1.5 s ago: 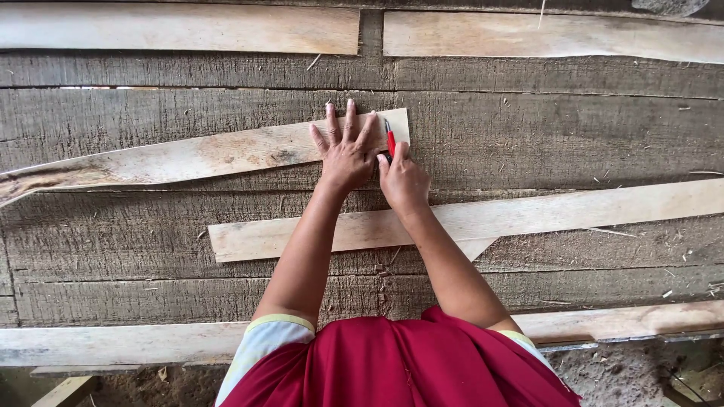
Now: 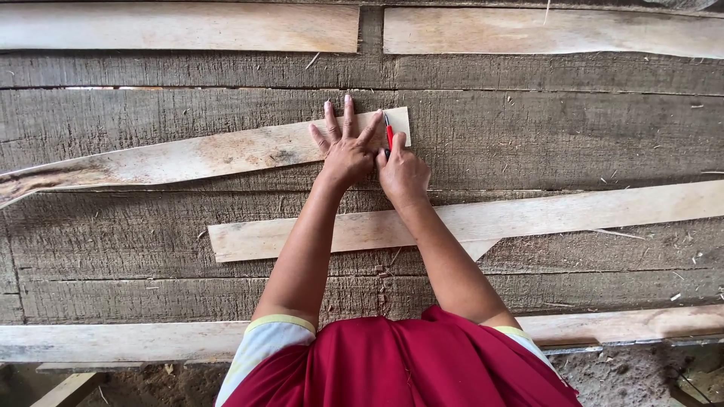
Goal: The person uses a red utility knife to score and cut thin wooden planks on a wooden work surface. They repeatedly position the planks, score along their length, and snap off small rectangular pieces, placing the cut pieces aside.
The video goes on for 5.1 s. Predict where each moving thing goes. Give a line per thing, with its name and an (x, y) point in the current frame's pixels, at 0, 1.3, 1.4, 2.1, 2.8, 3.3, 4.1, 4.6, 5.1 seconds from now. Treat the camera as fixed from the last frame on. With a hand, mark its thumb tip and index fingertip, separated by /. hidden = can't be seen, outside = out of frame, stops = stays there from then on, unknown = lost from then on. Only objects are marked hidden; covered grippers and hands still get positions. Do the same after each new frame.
red utility knife: (390, 138) (389, 139) (390, 140) (391, 134) (391, 135) (391, 135) (392, 133) (394, 152) (396, 172)
left hand: (372, 153)/(381, 115) (377, 153)/(378, 110) (377, 152)/(377, 110) (380, 148)/(377, 109) (381, 150)/(377, 109) (379, 149)/(377, 110) (376, 149)/(377, 109) (377, 142)/(376, 110) (380, 138)/(374, 111)
right hand: (381, 154)/(396, 143) (381, 153)/(394, 143) (381, 155)/(396, 144) (382, 147)/(397, 137) (382, 151)/(398, 141) (382, 150)/(399, 141) (384, 146)/(398, 137) (386, 171)/(398, 163) (387, 188)/(400, 178)

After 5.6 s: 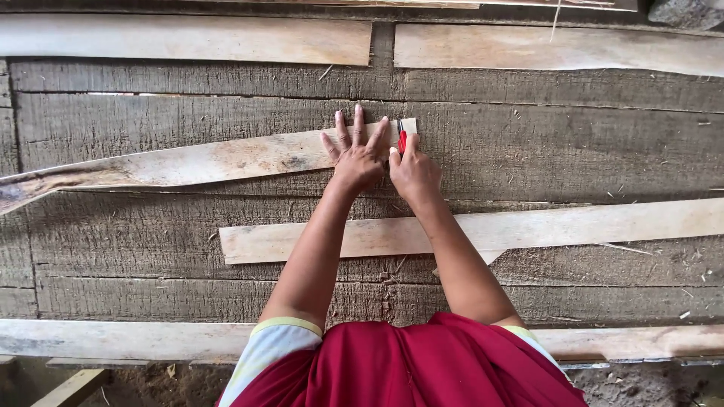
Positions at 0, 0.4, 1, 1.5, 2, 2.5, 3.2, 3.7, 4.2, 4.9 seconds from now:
red utility knife: (403, 142) (403, 142) (406, 150) (406, 177) (403, 141) (405, 140) (408, 172) (408, 145) (404, 138) (403, 151)
left hand: (386, 153)/(385, 119) (386, 156)/(386, 119) (382, 155)/(387, 118) (382, 155)/(385, 120) (384, 154)/(386, 118) (382, 153)/(385, 118) (380, 154)/(386, 119) (381, 155)/(385, 120) (381, 155)/(386, 120) (381, 170)/(401, 126)
right hand: (396, 154)/(409, 145) (394, 153)/(409, 144) (394, 163)/(411, 153) (396, 192)/(412, 179) (396, 153)/(412, 143) (394, 155)/(410, 143) (402, 187)/(418, 170) (405, 160)/(416, 141) (401, 151)/(410, 133) (400, 166)/(414, 146)

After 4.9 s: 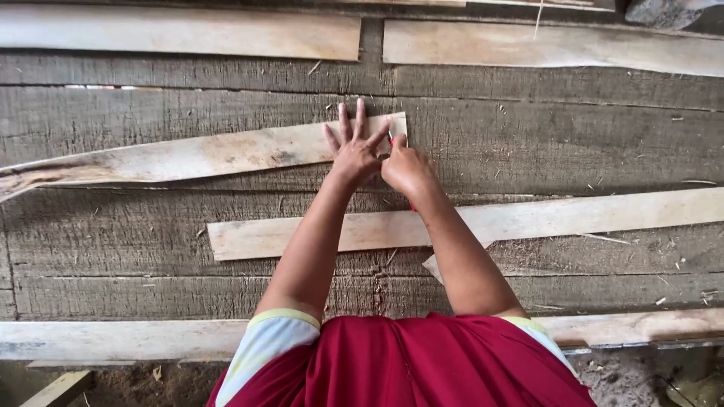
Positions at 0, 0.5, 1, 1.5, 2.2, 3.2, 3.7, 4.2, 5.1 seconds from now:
red utility knife: (393, 145) (398, 168) (400, 210) stops
small rectangular wood piece: hidden (398, 132) (398, 132) (397, 130) (405, 118) (375, 38) (375, 40) (375, 39) (372, 30)
left hand: (371, 163)/(391, 119) (365, 159)/(391, 121) (373, 153)/(383, 112) (374, 152)/(382, 111) (376, 152)/(378, 111) (372, 76)/(360, 58) (373, 66)/(360, 55) (371, 64)/(361, 55) (365, 56)/(358, 46)
right hand: (390, 158)/(404, 139) (394, 185)/(403, 166) (402, 161)/(409, 153) (405, 130)/(405, 122) (408, 100)/(410, 103) (382, 19)/(386, 25) (398, 34)/(397, 30) (391, 64)/(389, 38) (383, 58)/(384, 29)

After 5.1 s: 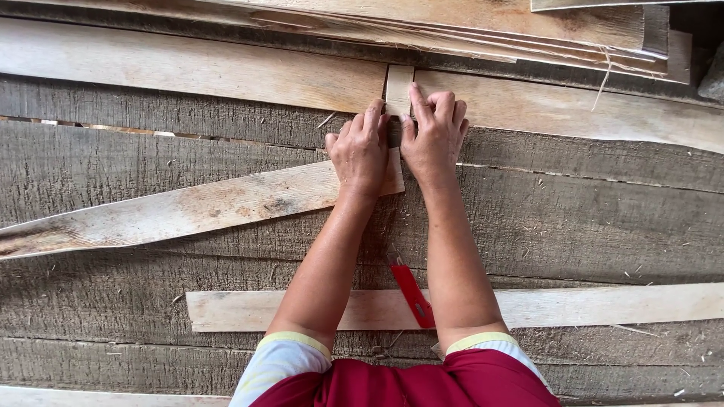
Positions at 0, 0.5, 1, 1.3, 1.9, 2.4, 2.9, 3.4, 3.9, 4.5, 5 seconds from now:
left hand: (386, 116)/(378, 103) (385, 119)/(380, 103) (382, 122)/(381, 104) (381, 120)/(383, 100) (377, 128)/(388, 97) (379, 129)/(388, 101) (380, 127)/(389, 100) (381, 128)/(390, 103) (378, 121)/(378, 96) (364, 128)/(366, 120) (318, 218)/(313, 180)
right hand: (406, 117)/(412, 86) (403, 113)/(412, 88) (398, 113)/(411, 89) (396, 113)/(407, 88) (397, 103)/(399, 79) (405, 118)/(404, 78) (422, 125)/(409, 79) (404, 107)/(407, 72) (399, 105)/(406, 72) (387, 197)/(382, 162) (455, 201)/(460, 178)

